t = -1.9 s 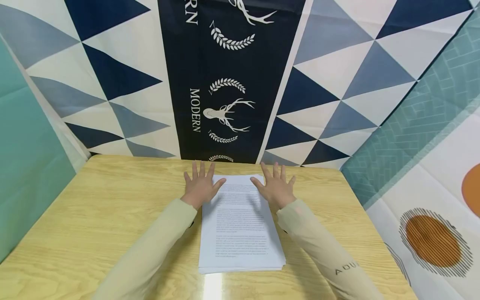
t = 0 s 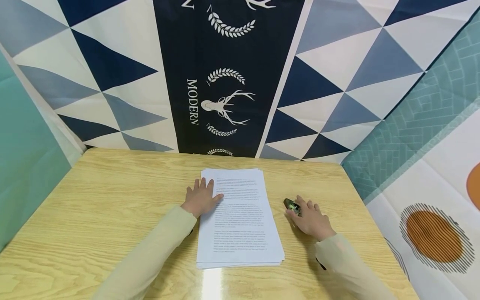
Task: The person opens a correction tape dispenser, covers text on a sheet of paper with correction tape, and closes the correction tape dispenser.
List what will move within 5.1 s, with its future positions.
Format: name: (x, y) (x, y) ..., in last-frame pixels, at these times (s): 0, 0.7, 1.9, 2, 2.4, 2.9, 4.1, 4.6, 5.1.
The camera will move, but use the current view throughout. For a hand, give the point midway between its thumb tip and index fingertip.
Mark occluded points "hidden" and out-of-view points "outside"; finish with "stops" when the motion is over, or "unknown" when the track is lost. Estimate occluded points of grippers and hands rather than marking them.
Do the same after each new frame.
black and green correction tape dispenser: (295, 208) (296, 210) (289, 204) (286, 203) (280, 202) (273, 201) (253, 195) (247, 195) (244, 196)
small dark dispenser cap: (287, 202) (287, 202) (278, 195) (276, 193) (270, 193) (262, 191) (239, 187) (233, 189) (229, 192)
right hand: (300, 203) (303, 209) (297, 205) (295, 204) (288, 203) (280, 201) (260, 195) (254, 195) (250, 195)

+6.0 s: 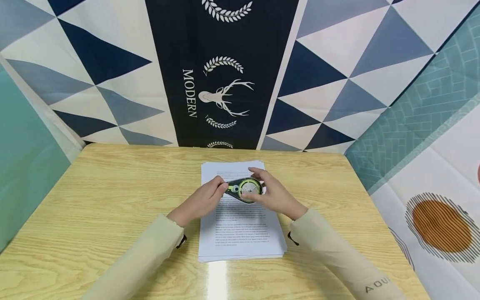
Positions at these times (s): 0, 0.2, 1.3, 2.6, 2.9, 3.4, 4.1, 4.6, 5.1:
black and green correction tape dispenser: (245, 189) (245, 190) (248, 191) (256, 193) (249, 187) (255, 187) (256, 191) stops
small dark dispenser cap: (226, 187) (225, 187) (224, 192) (190, 194) (192, 191) (180, 186) (167, 188) stops
left hand: (233, 188) (234, 189) (239, 195) (208, 199) (206, 193) (192, 187) (178, 190) (178, 192) (175, 189)
right hand: (252, 183) (253, 185) (251, 192) (258, 193) (255, 186) (260, 187) (261, 189) stops

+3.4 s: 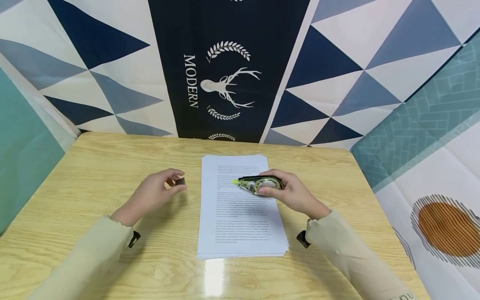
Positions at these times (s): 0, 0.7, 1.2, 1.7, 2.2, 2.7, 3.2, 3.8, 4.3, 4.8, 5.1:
black and green correction tape dispenser: (259, 185) (260, 189) (260, 191) (261, 192) (260, 194) (260, 195) (261, 196) (265, 187) (262, 181) (254, 175) (247, 172)
small dark dispenser cap: (180, 182) (166, 183) stops
left hand: (192, 183) (178, 185) (177, 187) (175, 183) (174, 181) (175, 180) (176, 177) (209, 173) (222, 174) (223, 178) unknown
right hand: (265, 185) (266, 188) (266, 189) (266, 190) (266, 192) (265, 193) (267, 193) (271, 185) (268, 178) (259, 174) (253, 171)

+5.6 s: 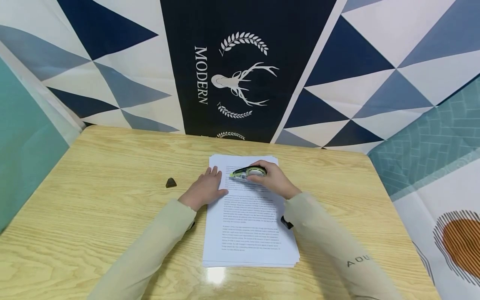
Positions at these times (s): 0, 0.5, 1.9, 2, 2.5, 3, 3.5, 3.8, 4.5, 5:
right hand: (255, 173) (250, 173) (247, 172) (246, 172) (245, 171) (247, 171) (249, 172) (251, 172) (253, 172) (256, 172)

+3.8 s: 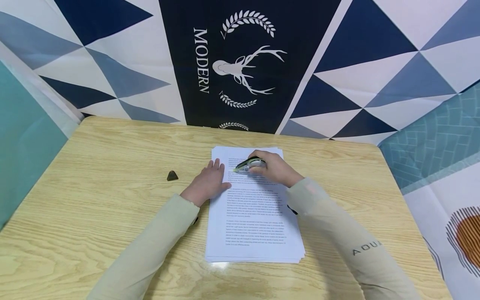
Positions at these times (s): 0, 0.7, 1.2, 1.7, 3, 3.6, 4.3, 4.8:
black and green correction tape dispenser: (250, 165) (252, 165) (255, 165) (256, 167) (269, 174) (270, 175) (271, 180) (271, 187)
right hand: (255, 166) (258, 166) (260, 166) (262, 167) (275, 174) (275, 176) (276, 180) (276, 188)

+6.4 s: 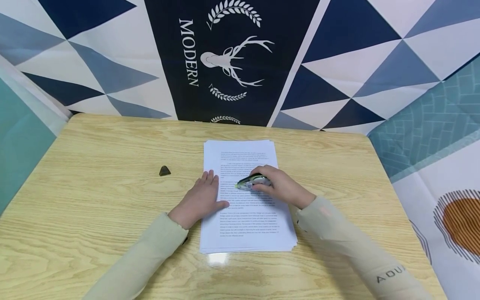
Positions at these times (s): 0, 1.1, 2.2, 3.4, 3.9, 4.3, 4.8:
black and green correction tape dispenser: (254, 182) (253, 181) (257, 181) (262, 181) (264, 182) stops
right hand: (258, 184) (258, 183) (263, 184) (268, 183) (270, 184) stops

